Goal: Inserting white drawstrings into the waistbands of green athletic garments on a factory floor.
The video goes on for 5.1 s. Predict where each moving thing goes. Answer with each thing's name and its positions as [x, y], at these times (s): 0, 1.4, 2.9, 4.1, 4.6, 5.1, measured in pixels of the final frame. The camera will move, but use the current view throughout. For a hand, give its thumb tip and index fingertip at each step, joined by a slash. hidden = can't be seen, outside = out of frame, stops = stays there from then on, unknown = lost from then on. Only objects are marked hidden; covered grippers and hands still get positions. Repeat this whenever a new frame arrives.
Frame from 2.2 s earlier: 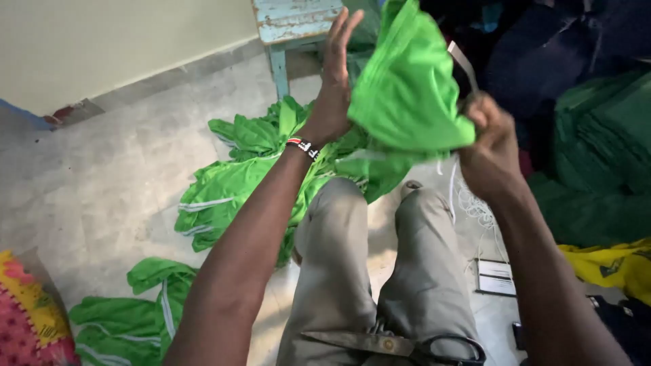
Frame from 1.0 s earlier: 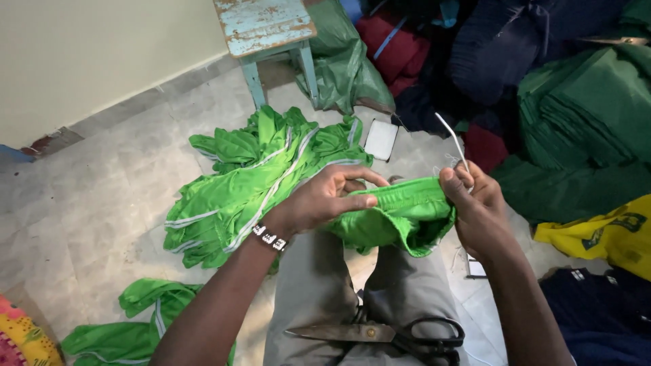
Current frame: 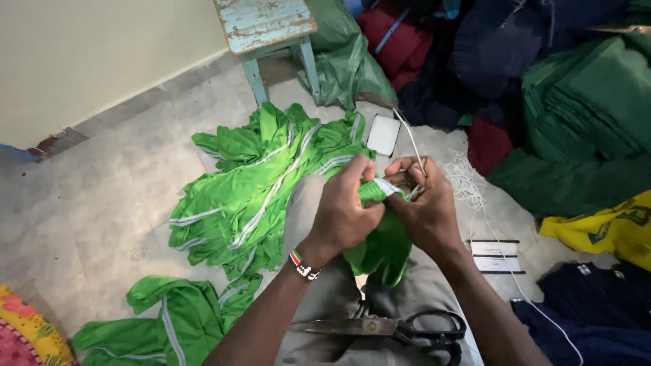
green track pants with white stripes: [380, 234] [392, 252] [377, 278] [379, 243] [380, 246] [389, 231]
white drawstring cord: [410, 137] [442, 156] hidden hidden hidden [456, 233]
left hand: [381, 198]/[371, 179] [384, 233]/[405, 205] [382, 230]/[406, 207] [344, 234]/[369, 216] [376, 221]/[385, 210] [334, 195]/[330, 216]
right hand: [386, 194]/[403, 181] [421, 186]/[436, 201] [389, 229]/[393, 232] [382, 220]/[385, 212] [389, 202]/[389, 217] [466, 220]/[463, 235]

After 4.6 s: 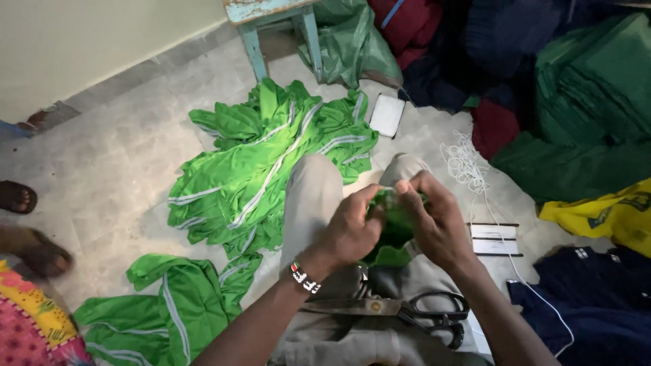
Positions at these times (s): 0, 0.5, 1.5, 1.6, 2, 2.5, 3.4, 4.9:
green track pants with white stripes: [390, 232] [400, 217] [408, 225] [408, 224] [404, 214] [406, 235] [413, 236] [414, 201]
white drawstring cord: hidden [468, 219] hidden hidden hidden hidden [445, 195] [469, 193]
left hand: [385, 206]/[395, 195] [343, 179]/[338, 201] [384, 209]/[394, 201] [395, 207]/[397, 205] [361, 207]/[383, 187] [392, 209]/[401, 204] [418, 207]/[423, 225] [397, 172]/[395, 193]
right hand: [400, 187]/[399, 202] [479, 206]/[475, 221] [428, 196]/[429, 204] [429, 195]/[427, 194] [419, 193]/[425, 191] [409, 186]/[414, 200] [429, 209]/[435, 195] unknown

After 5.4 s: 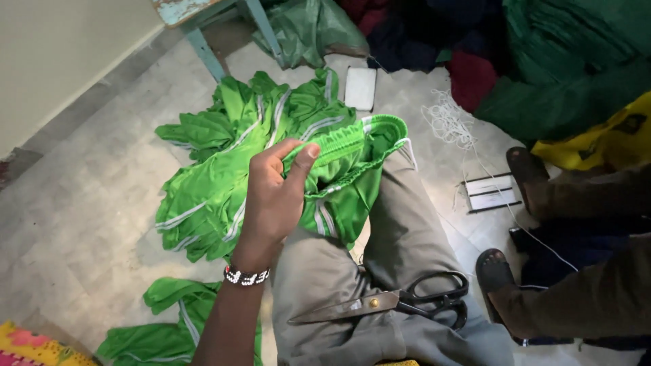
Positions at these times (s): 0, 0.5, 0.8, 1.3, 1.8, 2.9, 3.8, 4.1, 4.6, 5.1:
green track pants with white stripes: [346, 178] [332, 174] [366, 201] [316, 188] [335, 190] [341, 192] [357, 220] [357, 226] [360, 196] [363, 180]
white drawstring cord: [410, 153] [395, 153] [421, 218] hidden hidden hidden hidden hidden [387, 183] hidden
left hand: [312, 146]/[317, 159] [299, 139]/[308, 156] [354, 179]/[346, 183] [299, 155]/[297, 147] [281, 178]/[295, 155] [309, 182]/[317, 170] [347, 197]/[352, 195] [355, 195]/[356, 199] [313, 190]/[321, 198] [317, 181]/[329, 200]

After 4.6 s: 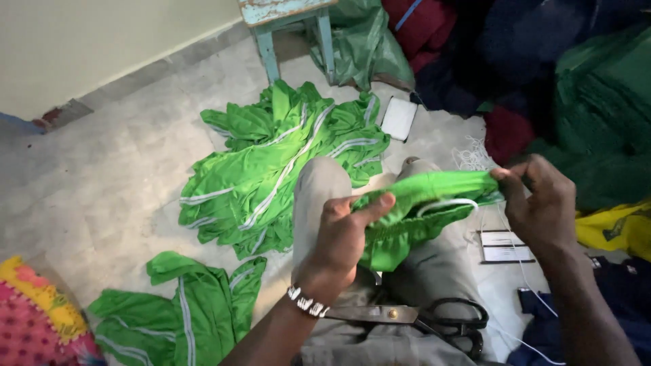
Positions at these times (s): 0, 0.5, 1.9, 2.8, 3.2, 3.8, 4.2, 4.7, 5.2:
green track pants with white stripes: [417, 211] [426, 197] [418, 223] [412, 228] [413, 225] [410, 169] [420, 204] [417, 195] [412, 190]
white drawstring cord: [448, 205] hidden [391, 247] [379, 246] [388, 246] [399, 247] [407, 248] [418, 249] [431, 247]
left hand: [381, 194]/[383, 204] [403, 186]/[403, 207] [402, 198]/[399, 202] [383, 221]/[392, 218] [390, 213]/[395, 185] [409, 171]/[379, 133] [421, 165]/[433, 190] [424, 201]/[411, 180] [418, 205]/[405, 205]
right hand: [492, 180]/[489, 180] [459, 183]/[465, 132] [444, 203]/[436, 202] [431, 202]/[426, 202] [414, 201]/[419, 199] [428, 167]/[420, 170] [444, 172]/[409, 163] [464, 160]/[431, 172] [482, 156]/[458, 170]

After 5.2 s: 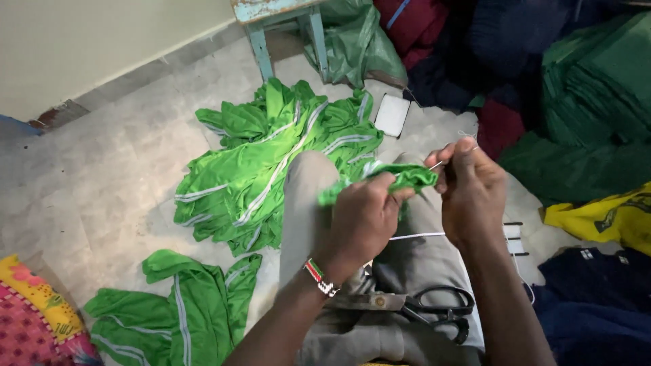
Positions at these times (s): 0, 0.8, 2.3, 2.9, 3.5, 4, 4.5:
green track pants with white stripes: [397, 180] [394, 212] [378, 194] [360, 188] [380, 202] [396, 230] [454, 211]
white drawstring cord: [417, 236] [463, 183] [395, 232] [313, 186] [336, 200] [337, 207] [394, 186]
metal threading needle: [448, 159] [519, 163] [440, 150] hidden hidden hidden hidden
left hand: [403, 194]/[391, 195] [393, 205]/[374, 222] [380, 179]/[362, 159] [271, 146]/[279, 148] [312, 154]/[322, 159] [310, 161]/[320, 164] [399, 152]/[427, 153]
right hand: [464, 145]/[441, 160] [546, 139]/[543, 142] [409, 176]/[425, 162] [450, 245]/[464, 229] [439, 195]/[462, 186] [482, 305]/[491, 303] [628, 189]/[608, 193]

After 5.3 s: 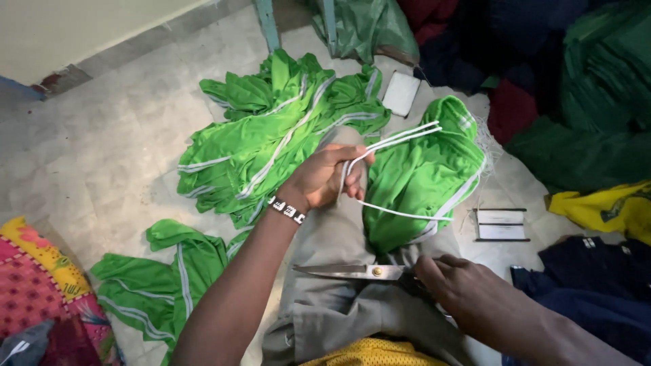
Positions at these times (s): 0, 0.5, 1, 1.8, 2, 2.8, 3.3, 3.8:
green track pants with white stripes: [425, 178] [425, 178] [425, 178] [425, 178] [425, 178] [324, 91] [112, 169] hidden
white drawstring cord: [387, 142] [361, 143] [364, 132] [445, 178] [488, 184] hidden hidden [401, 203]
metal threading needle: hidden hidden [398, 162] [486, 183] hidden hidden hidden hidden
large black-handled scissors: [380, 271] [441, 256] [360, 165] [371, 252] stops
left hand: [360, 148]/[370, 162] [319, 154]/[327, 159] [334, 154]/[335, 164] [435, 192]/[442, 193] [472, 185]/[473, 189] [321, 42]/[303, 22] [49, 279]/outside [303, 283]/[298, 261]
right hand: [442, 299]/[424, 276] [467, 321]/[466, 266] [399, 192]/[396, 186] [431, 223]/[455, 169] [462, 194]/[472, 193] [497, 176]/[488, 180] [447, 174]/[429, 188] [394, 195]/[407, 201]

